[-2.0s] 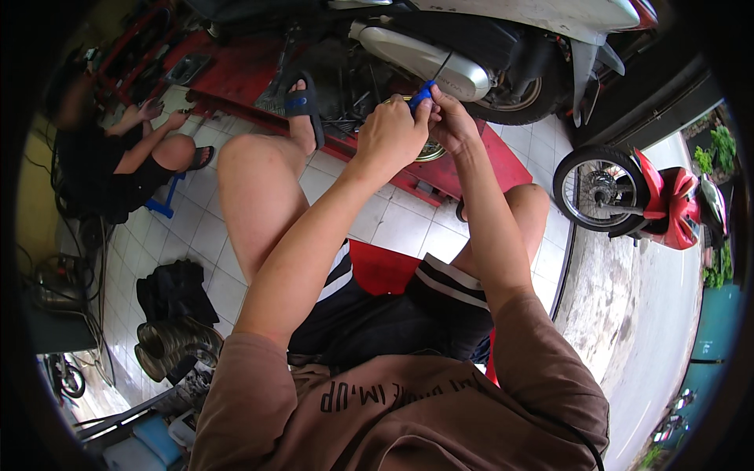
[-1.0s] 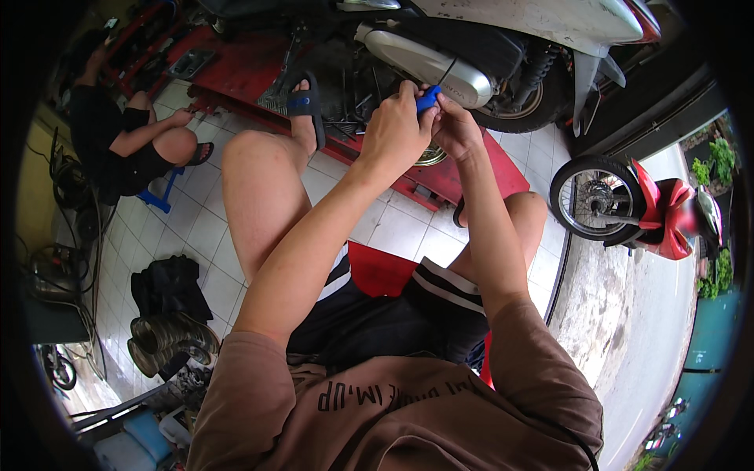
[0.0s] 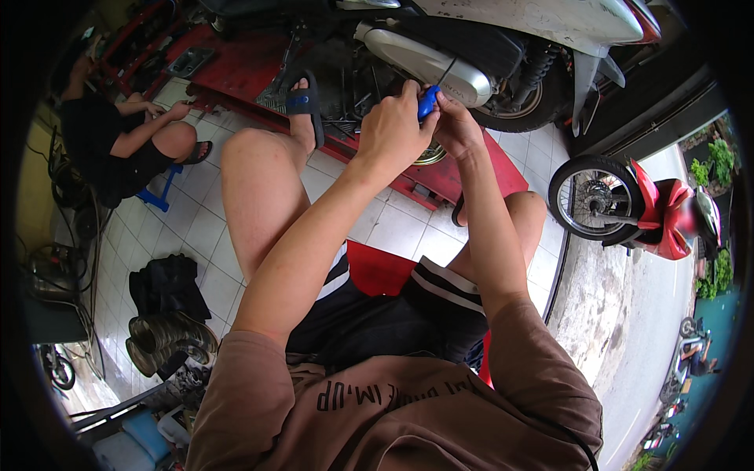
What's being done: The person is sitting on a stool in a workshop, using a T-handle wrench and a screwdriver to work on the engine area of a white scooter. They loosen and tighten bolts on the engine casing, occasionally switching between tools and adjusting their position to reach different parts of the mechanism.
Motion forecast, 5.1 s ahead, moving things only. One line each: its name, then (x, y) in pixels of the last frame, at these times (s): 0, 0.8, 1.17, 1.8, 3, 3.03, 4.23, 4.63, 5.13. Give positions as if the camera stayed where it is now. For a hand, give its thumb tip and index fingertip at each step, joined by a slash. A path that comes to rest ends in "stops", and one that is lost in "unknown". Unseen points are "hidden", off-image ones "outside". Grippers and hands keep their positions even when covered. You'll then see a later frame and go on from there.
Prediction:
blue-handled screwdriver: (429, 100) (432, 116) (433, 116) (436, 114) (434, 100) stops
left hand: (429, 120)/(414, 97) (423, 139)/(417, 115) (424, 138)/(417, 113) (430, 136)/(417, 116) (437, 112)/(420, 96) (437, 114)/(420, 97) (438, 118)/(426, 95) (431, 120)/(424, 99) (439, 124)/(417, 108)
right hand: (439, 82)/(431, 89) (436, 97)/(425, 98) (437, 95)/(427, 98) (438, 94)/(428, 98) (445, 86)/(431, 90) (446, 84)/(432, 89) (451, 85)/(433, 82) (454, 81)/(437, 80) (447, 85)/(435, 90)

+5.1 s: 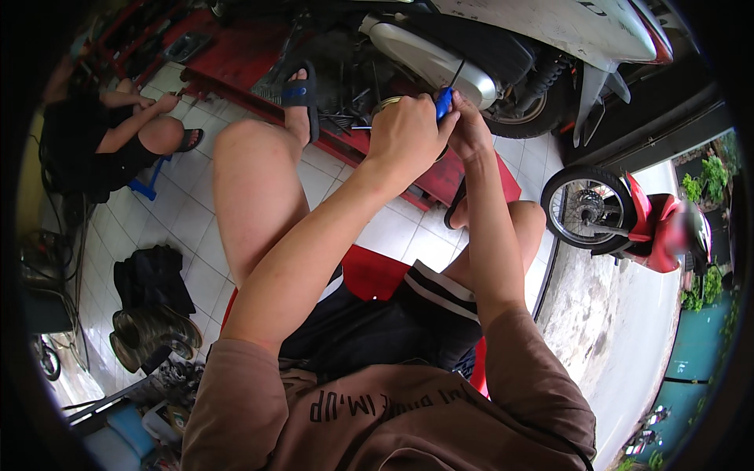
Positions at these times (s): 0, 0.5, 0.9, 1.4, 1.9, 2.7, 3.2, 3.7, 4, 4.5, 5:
blue-handled screwdriver: (444, 101) (455, 96) (446, 106) (431, 101) (420, 106) (413, 86) (425, 70) (427, 67) (428, 68) (427, 70) (409, 59)
left hand: (447, 127)/(426, 109) (450, 137)/(440, 116) (451, 158)/(442, 129) (441, 152)/(434, 138) (432, 142)/(424, 132) (424, 115)/(406, 103) (419, 89)/(394, 68) (438, 96)/(413, 72) (442, 104)/(418, 85) (441, 106)/(421, 91) (398, 64)/(385, 70)
right hand: (457, 87)/(443, 91) (467, 78)/(462, 75) (459, 65)/(471, 60) (448, 62)/(467, 58) (440, 77)/(453, 70) (441, 128)/(443, 120) (468, 165)/(470, 156) (482, 190)/(482, 180) (484, 196)/(484, 186) (484, 188)/(480, 179) (411, 68)/(396, 68)

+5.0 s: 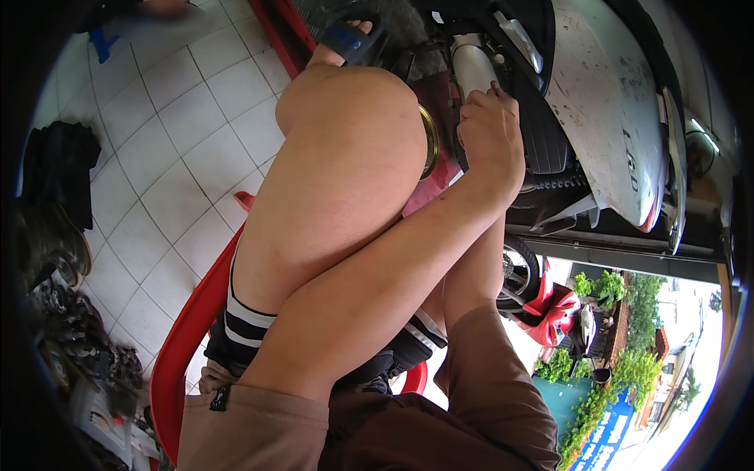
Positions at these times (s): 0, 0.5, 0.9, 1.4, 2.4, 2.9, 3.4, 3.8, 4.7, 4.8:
blue-handled screwdriver: (492, 100) (488, 82) (483, 66) (468, 73) (468, 72) (460, 75) (487, 81) (501, 88) stops
left hand: (490, 103)/(476, 98) (504, 89)/(487, 94) (500, 79)/(473, 88) (481, 78)/(447, 81) (478, 76)/(446, 88) (482, 83)/(448, 81) (498, 93)/(479, 75) (502, 100)/(483, 85) (505, 94)/(489, 81) (506, 95)/(491, 79)
right hand: (485, 105)/(466, 92) (487, 80)/(468, 65) (490, 72)/(473, 57) (492, 66)/(471, 58) (482, 69)/(469, 69) (477, 70)/(462, 66) (490, 72)/(476, 73) (493, 86)/(482, 75) (486, 91)/(474, 82) (486, 92)/(475, 82)

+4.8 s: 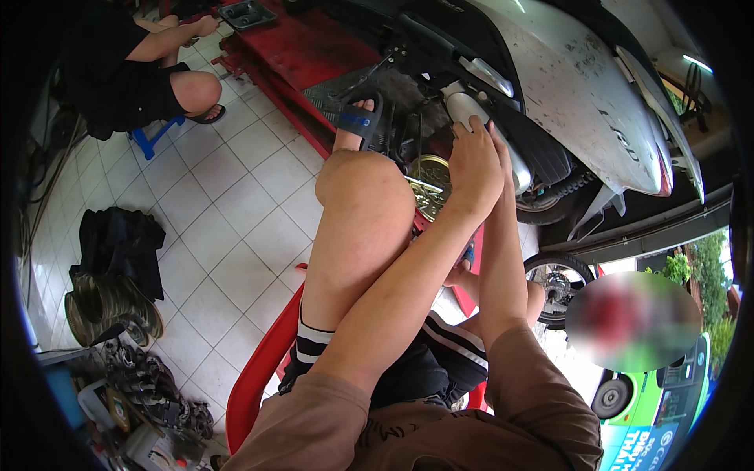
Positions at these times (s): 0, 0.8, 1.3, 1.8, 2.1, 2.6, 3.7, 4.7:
blue-handled screwdriver: (488, 127) (492, 134) (489, 137) (486, 140) (487, 138) (489, 139) (495, 142) (476, 122)
left hand: (489, 138)/(474, 129) (493, 137)/(475, 134) (493, 145)/(478, 135) (485, 171)/(472, 154) (488, 171)/(478, 156) (490, 172)/(480, 157) (496, 173)/(485, 160) (484, 129)/(467, 131)
right hand: (483, 139)/(472, 133) (484, 144)/(474, 139) (483, 143)/(473, 138) (481, 145)/(471, 141) (484, 144)/(474, 139) (485, 146)/(473, 141) (490, 144)/(475, 140) (482, 123)/(470, 118)

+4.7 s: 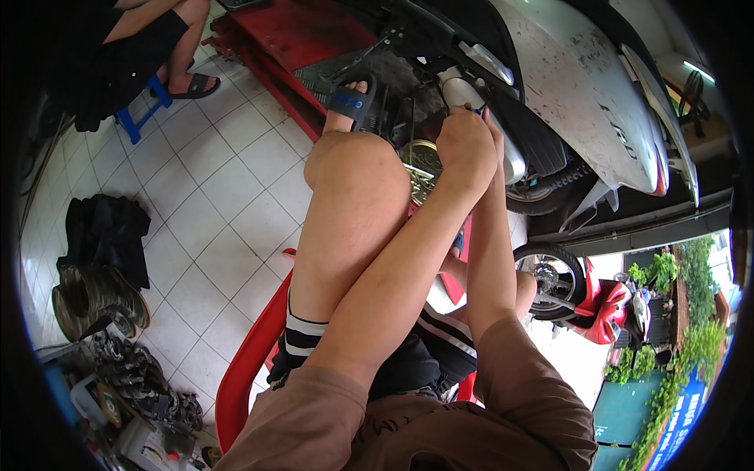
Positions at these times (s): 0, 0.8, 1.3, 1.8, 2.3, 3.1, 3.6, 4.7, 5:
blue-handled screwdriver: (477, 111) (486, 117) (485, 122) (489, 129) (482, 138) (459, 186) (442, 219) (479, 213) (490, 216)
left hand: (486, 118)/(468, 119) (490, 140)/(476, 133) (490, 146)/(480, 139) (493, 157)/(485, 148) (494, 176)/(481, 170) (482, 179)/(456, 175) (466, 236)/(440, 228) (450, 135)/(415, 126) (436, 120)/(406, 114)
right hand: (483, 112)/(471, 106) (488, 124)/(479, 117) (491, 116)/(485, 109) (496, 103)/(491, 101) (492, 123)/(489, 118) (434, 205)/(433, 194) (428, 223)/(434, 217) (464, 229)/(473, 218) (474, 224)/(483, 217)

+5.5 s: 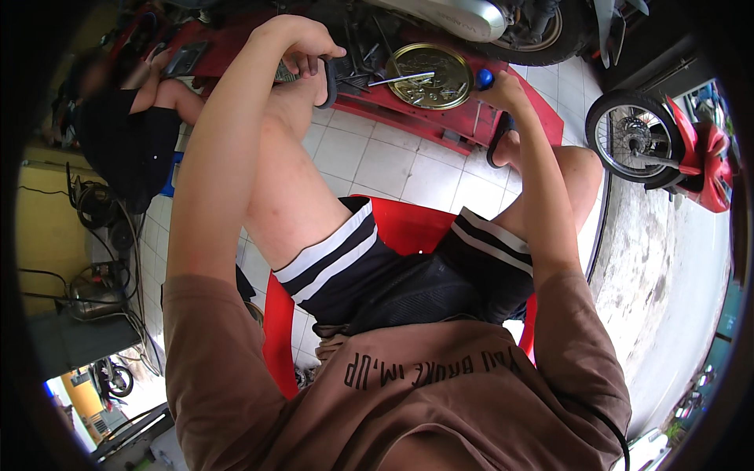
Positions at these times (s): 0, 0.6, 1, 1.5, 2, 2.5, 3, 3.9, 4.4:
blue-handled screwdriver: (484, 81) (468, 124) (473, 120) (475, 121) (471, 122) (470, 125) (485, 131) (474, 124) (480, 126)
left hand: (341, 53)/(321, 63) (355, 53)/(331, 65) (358, 48)/(336, 61) (359, 49)/(335, 63) (362, 47)/(337, 58) (358, 45)/(334, 60) (366, 41)/(341, 56) (356, 42)/(330, 57) (360, 38)/(334, 54)
right hand: (474, 94)/(488, 87) (462, 138)/(465, 118) (462, 142)/(462, 125) (463, 142)/(465, 123) (463, 144)/(464, 122) (464, 133)/(465, 116) (503, 142)/(511, 146) (469, 126)/(470, 121) (474, 131)/(477, 118)

